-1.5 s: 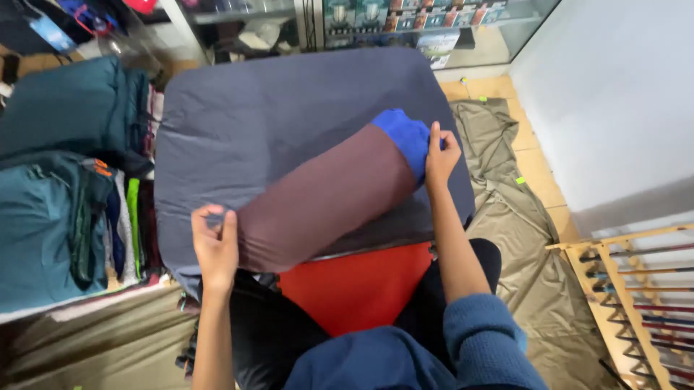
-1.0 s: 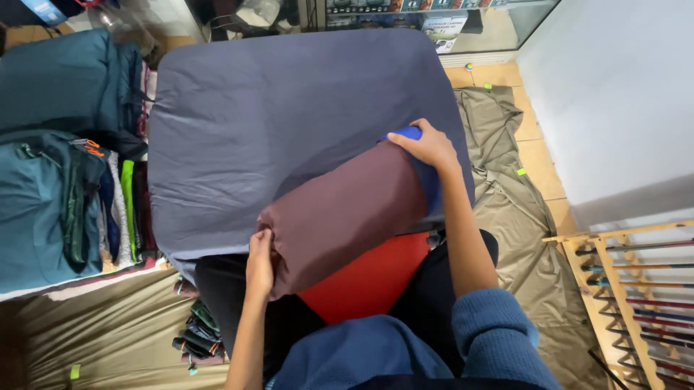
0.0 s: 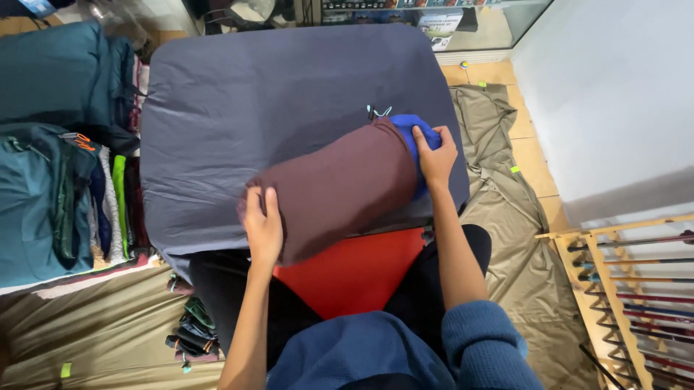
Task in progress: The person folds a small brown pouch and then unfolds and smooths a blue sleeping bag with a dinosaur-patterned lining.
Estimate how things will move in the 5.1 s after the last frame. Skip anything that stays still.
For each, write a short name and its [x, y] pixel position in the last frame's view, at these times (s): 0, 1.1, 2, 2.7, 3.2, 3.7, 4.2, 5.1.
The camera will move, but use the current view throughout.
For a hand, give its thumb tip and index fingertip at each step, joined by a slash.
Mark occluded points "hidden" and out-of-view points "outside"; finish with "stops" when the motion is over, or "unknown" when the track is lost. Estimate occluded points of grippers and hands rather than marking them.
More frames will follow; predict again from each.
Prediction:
brown drawstring pouch: [336, 190] [335, 192] [281, 147] [283, 182] [284, 186] [292, 182] [294, 187] [293, 198]
blue sleeping bag: [412, 139] [397, 116] [397, 117] [392, 165] [390, 169] [390, 146] [391, 144] [382, 155]
left hand: [269, 188]/[267, 190] [272, 242]/[270, 257] [172, 153]/[168, 167] [217, 236]/[198, 226] [252, 171]/[227, 159] [244, 185]/[234, 178] [253, 177]/[252, 188] [224, 202]/[219, 219]
right hand: [416, 127]/[430, 133] [412, 93]/[420, 105] [438, 87]/[436, 100] [360, 142]/[368, 130] [386, 162]/[406, 143] [412, 146]/[395, 128] [377, 122]/[401, 120] [409, 117]/[421, 133]

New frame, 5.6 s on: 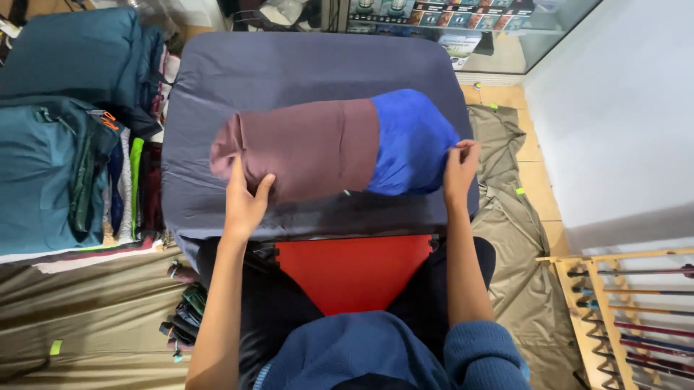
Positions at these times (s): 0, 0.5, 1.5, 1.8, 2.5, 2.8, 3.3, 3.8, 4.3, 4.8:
brown drawstring pouch: [301, 148] [306, 169] [301, 179] [300, 181] [294, 140] [286, 172] [291, 173] [306, 174] [292, 183] [283, 184]
blue sleeping bag: [412, 143] [401, 164] [389, 167] [390, 170] [405, 125] [394, 156] [392, 164] [396, 167] [385, 169] [375, 166]
left hand: [273, 174]/[245, 145] [262, 162]/[240, 151] [244, 182]/[241, 195] [255, 192]/[259, 194] [285, 167]/[258, 146] [288, 220]/[271, 199] [262, 202]/[259, 199] [292, 143]/[284, 136] [258, 164]/[259, 167] [264, 179]/[263, 183]
right hand: [456, 148]/[458, 147] [391, 109]/[408, 106] [390, 120]/[401, 122] [392, 124]/[421, 131] [422, 144]/[457, 146] [427, 191]/[439, 175] [388, 132]/[401, 124] [393, 136]/[405, 128] [393, 137]/[406, 130] [387, 137]/[392, 117]

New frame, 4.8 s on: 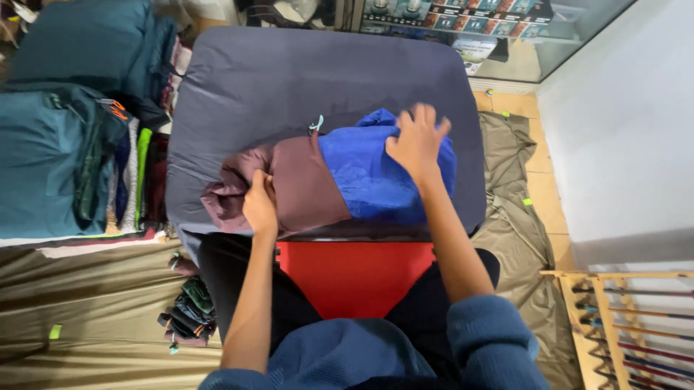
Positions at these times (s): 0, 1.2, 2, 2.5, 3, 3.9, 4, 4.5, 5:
brown drawstring pouch: [287, 184] [320, 158] [319, 159] [294, 168] [290, 159] [297, 139] [299, 150] [217, 210] [206, 210]
blue sleeping bag: [382, 171] [416, 159] [416, 171] [398, 178] [399, 162] [402, 120] [400, 125] [375, 148] [385, 170]
left hand: [268, 178]/[268, 181] [313, 156]/[307, 147] [312, 147]/[309, 153] [280, 159]/[277, 163] [325, 201]/[295, 188] [302, 158]/[303, 163] [302, 171]/[303, 171] [181, 202]/[152, 204] [355, 166]/[353, 148]
right hand: [395, 142]/[402, 122] [378, 167]/[390, 181] [364, 162]/[377, 158] [376, 156]/[385, 165] [377, 130]/[385, 140] [364, 130]/[374, 119] [373, 135]/[381, 124] [406, 131]/[412, 127] [436, 205]/[432, 200]

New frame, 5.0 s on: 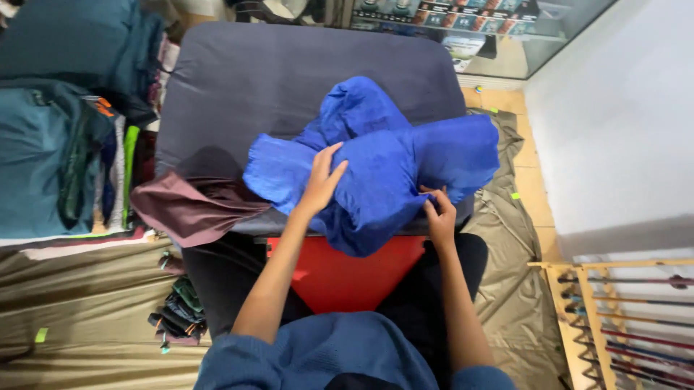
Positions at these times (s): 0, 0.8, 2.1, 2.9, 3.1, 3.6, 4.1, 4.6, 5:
brown drawstring pouch: [197, 208] [197, 208] [197, 208] [329, 225] [331, 233] [322, 222] [343, 219] [334, 204] [316, 163]
blue sleeping bag: [374, 165] [376, 183] [406, 74] [408, 89] stops
left hand: [345, 161]/[342, 143] [293, 190]/[259, 171] [279, 177]/[282, 162] [338, 243]/[339, 219] [330, 237]/[328, 215] [277, 214]/[280, 195] [258, 201]/[282, 168] [260, 187]/[304, 162] [219, 111]/[230, 92]
right hand: [424, 199]/[420, 195] [431, 183]/[471, 193] [418, 110]/[435, 86] [370, 216]/[371, 206] [353, 220]/[366, 192] [348, 203]/[344, 198] [425, 210]/[413, 195] [402, 199]/[405, 212] [405, 140]/[393, 132]

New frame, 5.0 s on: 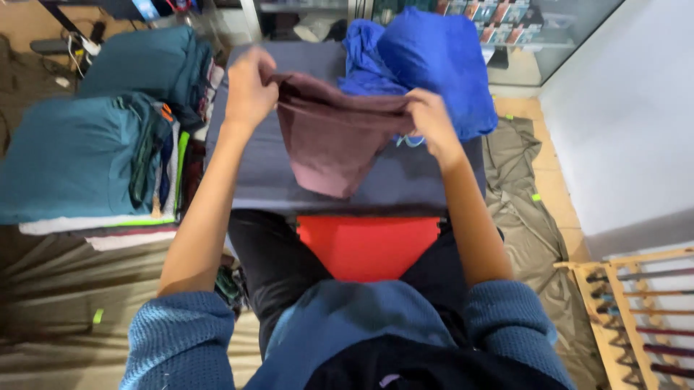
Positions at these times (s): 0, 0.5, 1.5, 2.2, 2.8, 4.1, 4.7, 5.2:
brown drawstring pouch: [336, 132] [319, 34] [273, 47] [291, 132] [295, 134] [296, 140] [297, 146] [306, 147]
left hand: [262, 88]/[271, 72] [253, 65]/[257, 80] [213, 100]/[222, 94] [289, 174]/[289, 162] [297, 144]/[293, 127] [294, 141]/[287, 125] [280, 122]/[276, 110] [264, 126]/[267, 123]
right hand: [410, 111]/[399, 105] [378, 72]/[376, 59] [349, 65]/[345, 63] [321, 148]/[320, 138] [313, 171]/[314, 153] [289, 111]/[288, 95] [290, 114]/[288, 98] [290, 173]/[285, 158]

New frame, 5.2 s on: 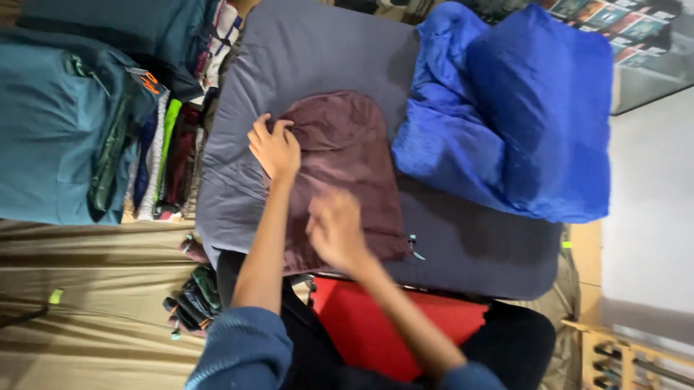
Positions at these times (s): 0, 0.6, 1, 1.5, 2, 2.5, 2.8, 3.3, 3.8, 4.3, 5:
brown drawstring pouch: [338, 175] [336, 188] [378, 261] [390, 264] [385, 249] [391, 253] [382, 255] [385, 247] [379, 211] [367, 212] [369, 216]
left hand: [285, 132]/[290, 128] [251, 162]/[262, 158] [301, 306]/[306, 302] [315, 286]/[309, 278] [317, 224]/[311, 221] [325, 208]/[321, 206] [365, 240]/[374, 220] [323, 219]/[324, 207] [327, 263]/[313, 251] [326, 291]/[346, 277] [352, 287]/[342, 267]
right hand: [314, 227]/[312, 211] [346, 271]/[341, 258] [463, 316]/[455, 302] [475, 290]/[466, 292] [469, 255]/[470, 261] [475, 264]/[485, 265] [392, 262]/[396, 239] [454, 254]/[464, 240] [435, 144]/[433, 115] [393, 298]/[379, 281] [387, 266]/[391, 269]

